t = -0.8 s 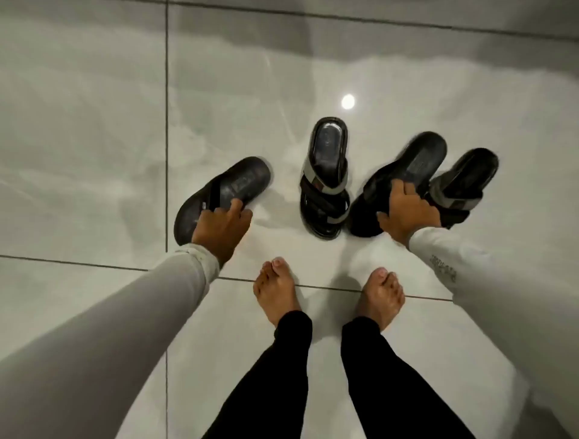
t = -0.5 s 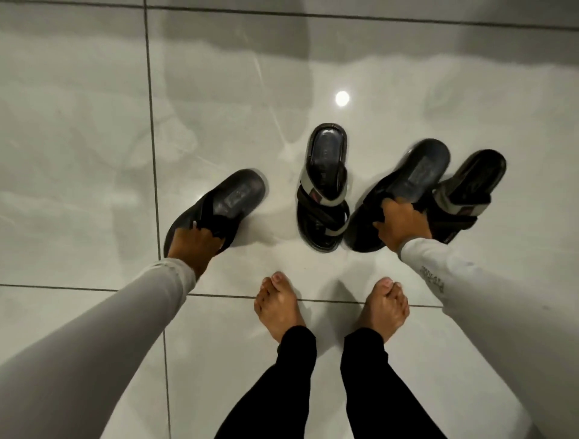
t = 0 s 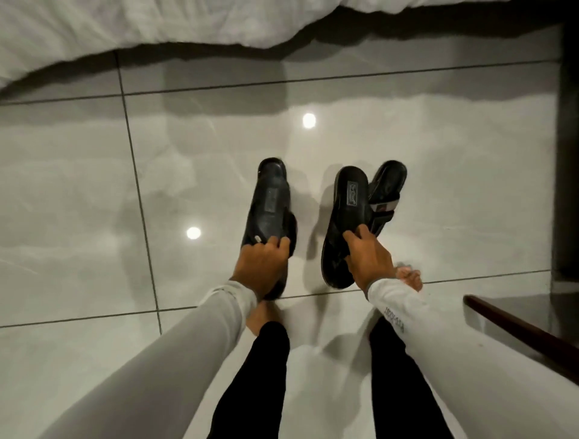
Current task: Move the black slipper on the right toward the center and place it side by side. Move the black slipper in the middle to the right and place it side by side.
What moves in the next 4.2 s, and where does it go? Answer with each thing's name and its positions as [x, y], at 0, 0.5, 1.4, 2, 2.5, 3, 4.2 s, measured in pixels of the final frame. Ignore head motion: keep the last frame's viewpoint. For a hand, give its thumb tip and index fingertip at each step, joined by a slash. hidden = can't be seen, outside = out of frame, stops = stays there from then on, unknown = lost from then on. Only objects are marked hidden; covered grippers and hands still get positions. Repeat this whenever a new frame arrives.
black flip-flop: [268, 230] [409, 215] [345, 205] [384, 197] [378, 197] stops
black flip-flop: [346, 226] [460, 216] [409, 198] [423, 195] [418, 196] stops
black sandal with grey straps: [278, 204] [278, 204] [278, 204] [278, 204] [276, 204] [207, 228] [191, 229]
black sandal with grey straps: [382, 205] [382, 205] [382, 205] [382, 205] [313, 212] [240, 223] [228, 224]
left hand: [276, 262]/[276, 250] [435, 241]/[434, 224] [367, 233]/[366, 211] [382, 237]/[380, 212] [265, 218]/[269, 209] [199, 246]/[202, 232] [377, 227]/[376, 202]
right hand: [356, 253]/[350, 241] [477, 244]/[474, 234] [425, 230]/[418, 218] [431, 231]/[420, 200] [315, 220]/[312, 213] [241, 230]/[237, 227] [418, 232]/[421, 210]

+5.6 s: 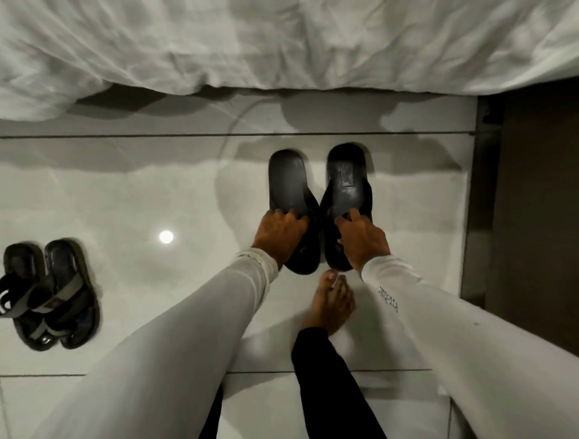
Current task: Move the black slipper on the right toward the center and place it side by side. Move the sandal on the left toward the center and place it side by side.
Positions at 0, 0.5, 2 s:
black flip-flop: [294, 210] [301, 200] hidden
black flip-flop: [347, 206] [350, 202] [171, 232]
black sandal with grey straps: [27, 296] [27, 296] [26, 277]
black sandal with grey straps: [70, 293] [70, 293] [65, 274]
left hand: [298, 229]/[302, 215] [300, 235]/[308, 215] outside
right hand: [344, 239]/[340, 223] [356, 234]/[348, 218] [56, 283]/[63, 278]

